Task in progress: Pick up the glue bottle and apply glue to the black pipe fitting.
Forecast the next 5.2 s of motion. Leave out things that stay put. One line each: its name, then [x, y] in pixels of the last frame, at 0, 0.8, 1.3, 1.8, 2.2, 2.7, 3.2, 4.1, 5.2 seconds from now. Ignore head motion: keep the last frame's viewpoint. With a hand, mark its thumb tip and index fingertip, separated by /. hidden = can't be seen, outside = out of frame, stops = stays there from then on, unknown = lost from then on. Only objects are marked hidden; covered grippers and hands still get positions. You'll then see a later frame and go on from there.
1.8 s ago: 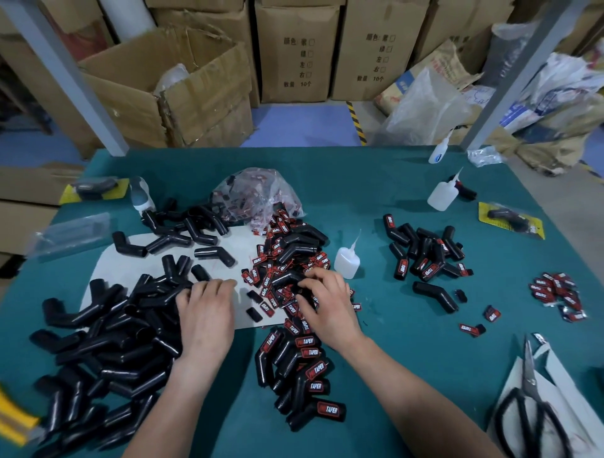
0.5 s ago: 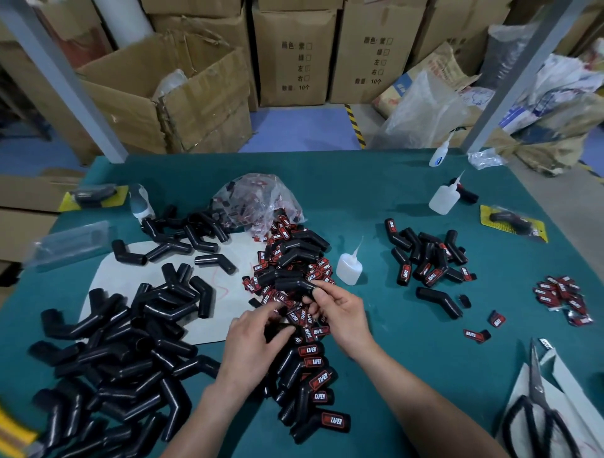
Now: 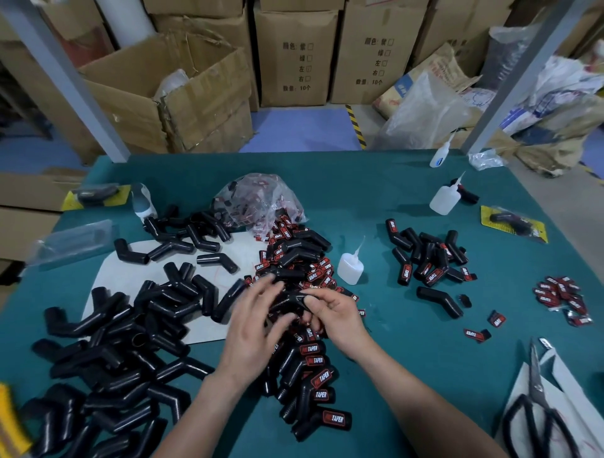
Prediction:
black angled pipe fitting: [229, 298] [239, 291] stops
white glue bottle with needle tip: [350, 268] [349, 281] [345, 272] [366, 274] [365, 283] [361, 283] stops
right hand: [306, 298]/[300, 293] [342, 284]/[347, 272] [339, 282]/[344, 264] [366, 270]/[364, 277] [363, 281]/[369, 286] [359, 281]/[367, 287] stops

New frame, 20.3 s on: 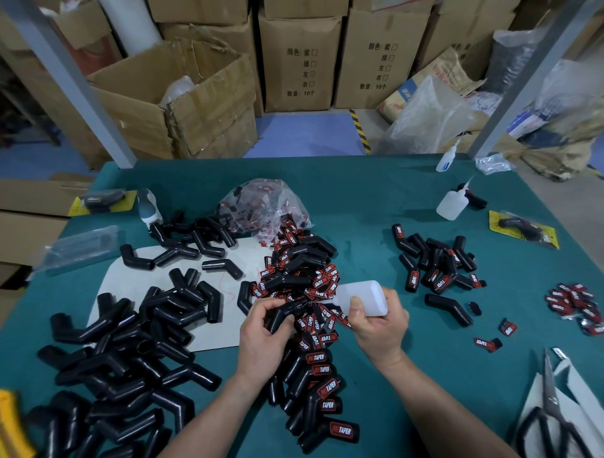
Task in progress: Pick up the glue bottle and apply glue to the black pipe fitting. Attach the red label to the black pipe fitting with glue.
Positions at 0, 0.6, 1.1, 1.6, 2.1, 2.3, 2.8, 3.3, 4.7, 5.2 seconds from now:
white glue bottle with needle tip: [361, 299] [359, 302] [363, 299] [381, 282] [365, 273] stops
left hand: [290, 317]/[285, 302] [292, 318]/[286, 302] [291, 317]/[287, 301] [290, 317]/[289, 300] [291, 317]/[291, 303] [293, 316]/[290, 304] [292, 316]/[290, 303] [295, 320]/[299, 302] [289, 309]/[282, 287] [283, 307]/[276, 288]
right hand: [358, 288]/[367, 296] [360, 291]/[367, 296] [363, 291]/[373, 292] [381, 279]/[380, 281] [355, 276]/[364, 271] [356, 278]/[368, 271] [321, 297]/[315, 308] [311, 302]/[313, 315] [330, 339]/[321, 329] [316, 330]/[322, 325]

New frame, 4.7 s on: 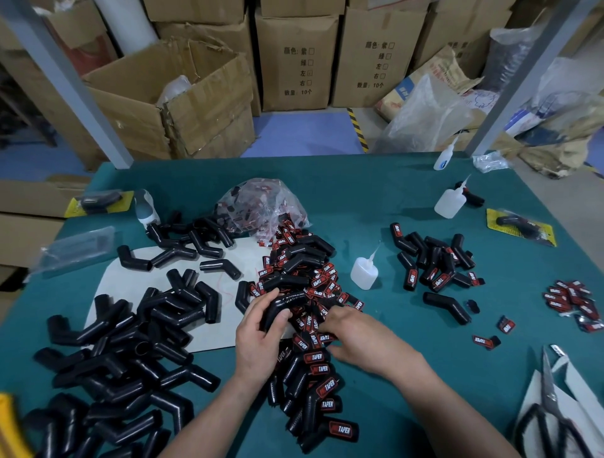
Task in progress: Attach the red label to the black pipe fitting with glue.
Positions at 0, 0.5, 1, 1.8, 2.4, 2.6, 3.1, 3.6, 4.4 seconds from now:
black angled pipe fitting: [281, 302] [278, 302] [271, 298] [276, 300] [286, 317] stops
small red label: hidden [321, 324] [308, 308] [310, 302] [311, 297] [311, 298] [314, 304] [303, 311] [302, 312]
left hand: [287, 309]/[280, 287] [282, 307]/[274, 288] [274, 307]/[267, 288] [281, 311]/[274, 294] [288, 320]/[281, 303] [289, 321]/[281, 303] [290, 319]/[285, 298] [292, 318]/[287, 295] [297, 316]/[291, 294]
right hand: [328, 339]/[320, 329] [315, 329]/[321, 325] [313, 309]/[310, 304] [316, 303]/[308, 294] [316, 304]/[316, 294] [318, 303]/[317, 294] [325, 298]/[325, 290] [312, 310]/[310, 306] [310, 311]/[308, 307]

